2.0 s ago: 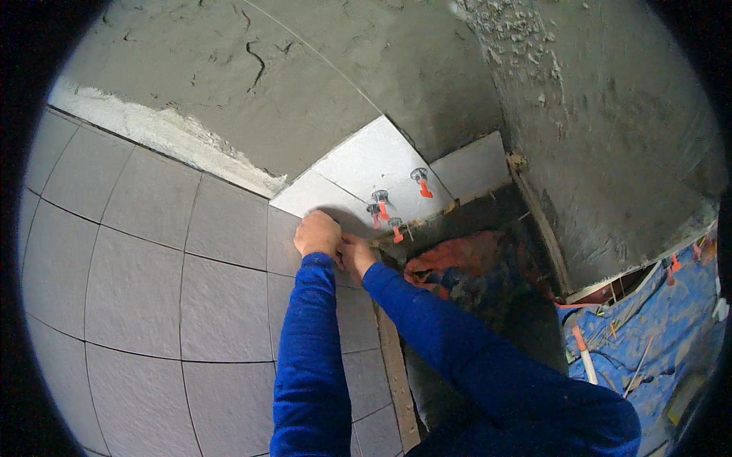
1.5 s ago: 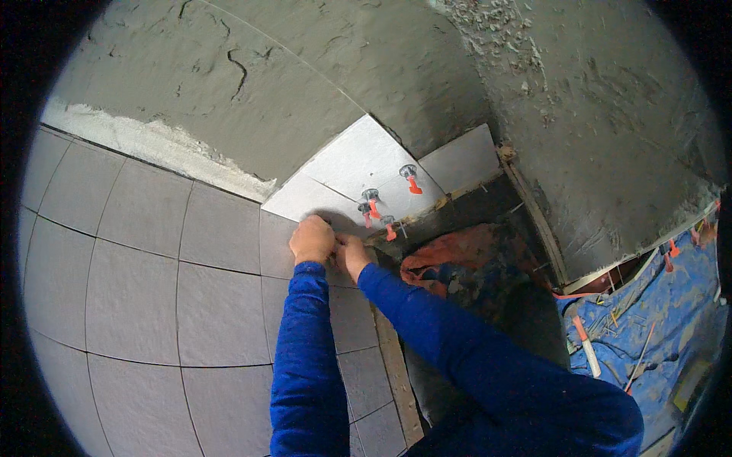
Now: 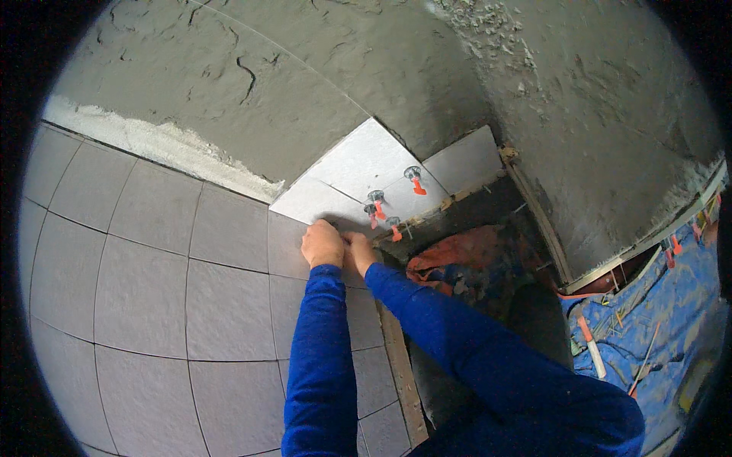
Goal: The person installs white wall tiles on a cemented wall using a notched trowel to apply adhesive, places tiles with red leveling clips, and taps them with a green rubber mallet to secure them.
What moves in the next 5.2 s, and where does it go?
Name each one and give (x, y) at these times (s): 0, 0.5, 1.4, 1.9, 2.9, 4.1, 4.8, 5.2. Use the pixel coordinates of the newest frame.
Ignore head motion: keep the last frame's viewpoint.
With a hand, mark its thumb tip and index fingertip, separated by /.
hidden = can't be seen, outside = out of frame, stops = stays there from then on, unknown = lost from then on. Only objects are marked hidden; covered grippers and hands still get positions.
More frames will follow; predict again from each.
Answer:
narrow white cut tile: (316, 203) (314, 205) (320, 209) (320, 202) (325, 242) (303, 219) (315, 205) (315, 206)
left hand: (329, 232)/(322, 233) (297, 200)/(284, 195) (301, 195)/(292, 183) (298, 196)/(291, 189) (323, 247)/(319, 249) (322, 224)/(326, 223) (342, 209)/(347, 203) (354, 208)/(349, 202)
right hand: (335, 237)/(337, 237) (333, 244)/(339, 246) (470, 292)/(477, 291) (476, 304)/(485, 304) (344, 209)/(336, 217) (308, 209)/(304, 194) (312, 195)/(307, 184) (312, 190)/(308, 178)

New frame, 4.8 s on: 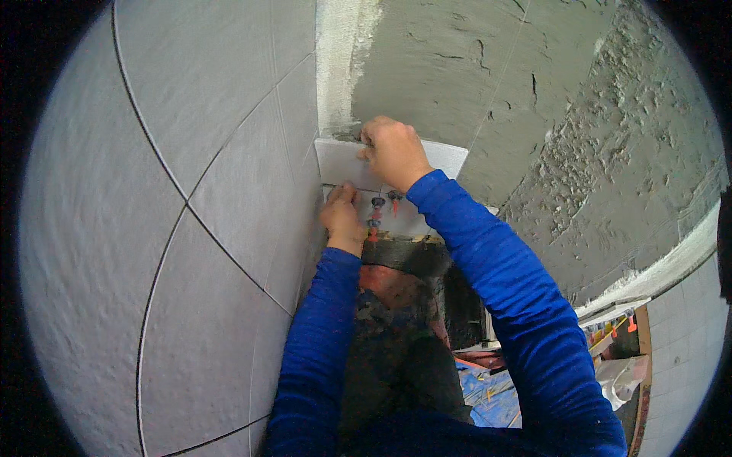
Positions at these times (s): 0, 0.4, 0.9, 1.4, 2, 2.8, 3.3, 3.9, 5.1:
left hand: (345, 184)/(348, 182) (356, 191)/(348, 183) (359, 168)/(343, 175) (342, 127)/(337, 148) (341, 126)/(343, 148) (552, 320)/(555, 278) (422, 309)/(418, 307) (390, 336)/(383, 331) (392, 337)/(386, 337)
right hand: (363, 154)/(369, 142) (362, 150)/(371, 139) (367, 145)/(369, 133) (429, 349)/(432, 336) (436, 347)/(440, 335) (604, 256)/(654, 258) (605, 273)/(649, 269) (617, 300)/(647, 300) (380, 127)/(374, 125)

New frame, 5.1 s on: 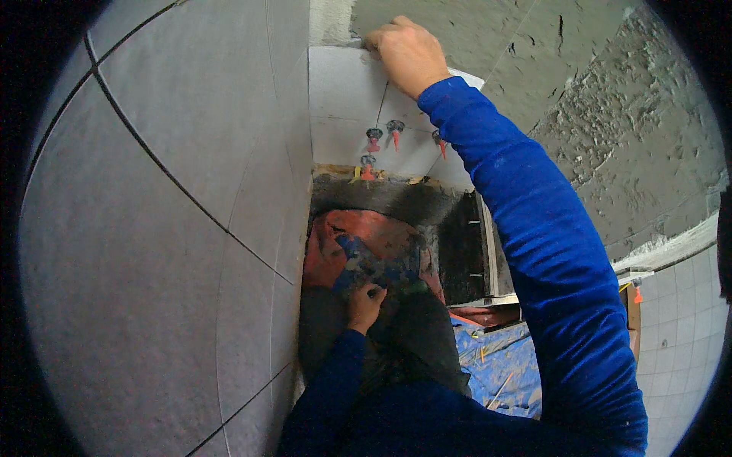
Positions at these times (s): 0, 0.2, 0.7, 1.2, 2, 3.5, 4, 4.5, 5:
red-handled tile leveling clip: hidden hidden (370, 226) (415, 239) (399, 200) (330, 124) (335, 122) (327, 133) (332, 123)
left hand: (385, 290)/(378, 290) (381, 281)/(377, 280) (352, 228)/(353, 215) (386, 233)/(392, 229) (365, 196)/(358, 176) (311, 212)/(315, 208) (315, 182)/(313, 183) (325, 61)/(325, 46) (325, 57)/(324, 47)
right hand: (382, 49)/(375, 47) (386, 50)/(388, 49) (407, 242)/(407, 222) (402, 247)/(405, 219) (377, 214)/(366, 209) (315, 139)/(315, 144) (310, 135)/(310, 141) (299, 140)/(300, 147) (304, 132)/(305, 139)

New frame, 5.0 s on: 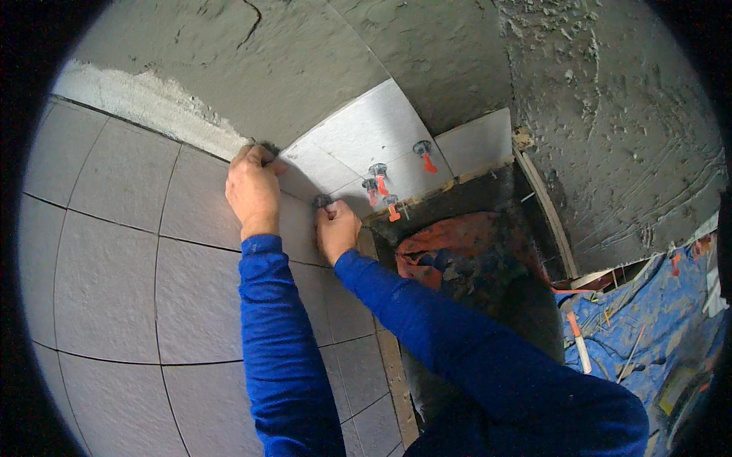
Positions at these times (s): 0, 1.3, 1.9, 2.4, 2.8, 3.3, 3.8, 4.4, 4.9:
red-handled tile leveling clip: hidden hidden hidden hidden hidden hidden hidden (424, 253) (361, 196)
left hand: (277, 165)/(268, 159) (315, 199)/(296, 198) (319, 200)/(302, 200) (320, 200)/(303, 200) (319, 201)/(314, 199) (325, 209)/(310, 209) (440, 281)/(437, 286) (414, 253)/(413, 237) (354, 195)/(361, 195)
right hand: (323, 210)/(328, 213) (322, 218)/(318, 220) (319, 215)/(313, 220) (319, 223)/(317, 222) (322, 220)/(319, 220) (357, 244)/(354, 241) (485, 280)/(491, 277) (432, 252)/(433, 249) (365, 207)/(370, 203)

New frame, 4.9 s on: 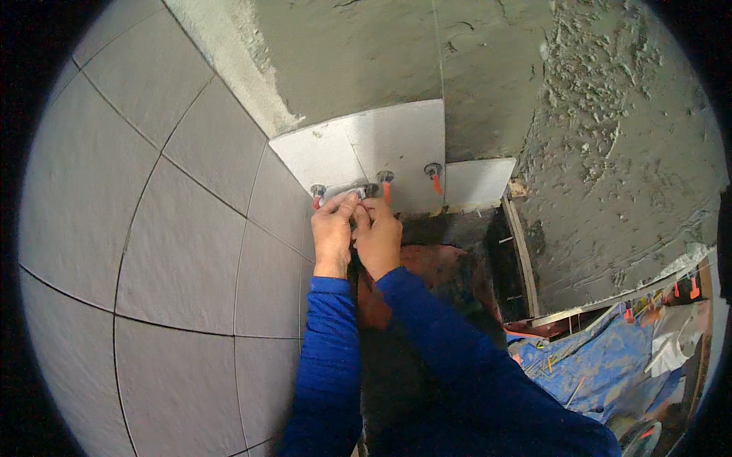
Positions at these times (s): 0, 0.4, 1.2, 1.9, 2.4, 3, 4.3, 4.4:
left hand: (352, 194)/(357, 197) (352, 193)/(354, 195) (331, 138)/(321, 121) (330, 182)/(325, 196) (345, 181)/(351, 198) (350, 179)/(349, 198) (363, 175)/(360, 191) (362, 175)/(367, 196)
right hand: (359, 209)/(363, 207) (356, 205)/(360, 205) (351, 202)/(352, 204) (350, 196)/(341, 202) (352, 197)/(350, 199) (352, 194)/(350, 199) (364, 195)/(354, 191) (365, 195)/(353, 192)

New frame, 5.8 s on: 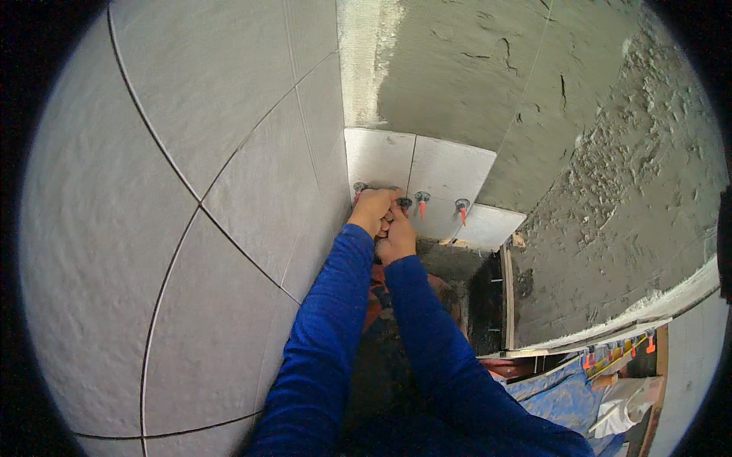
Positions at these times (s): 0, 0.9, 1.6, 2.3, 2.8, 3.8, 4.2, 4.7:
red-handled tile leveling clip: hidden hidden (417, 317) (439, 270) (418, 163) (409, 151) stops
left hand: (401, 191)/(393, 206) (374, 224)/(370, 225) (408, 298)/(406, 311) (432, 278)/(434, 258) (396, 216)/(394, 204) (400, 145)/(402, 133) stops
right hand: (393, 200)/(386, 206) (404, 328)/(410, 327) (420, 323)/(421, 317) (450, 274)/(447, 275) (421, 176)/(426, 178) (403, 158)/(408, 167) (403, 155)/(406, 165) (405, 158)/(393, 166)

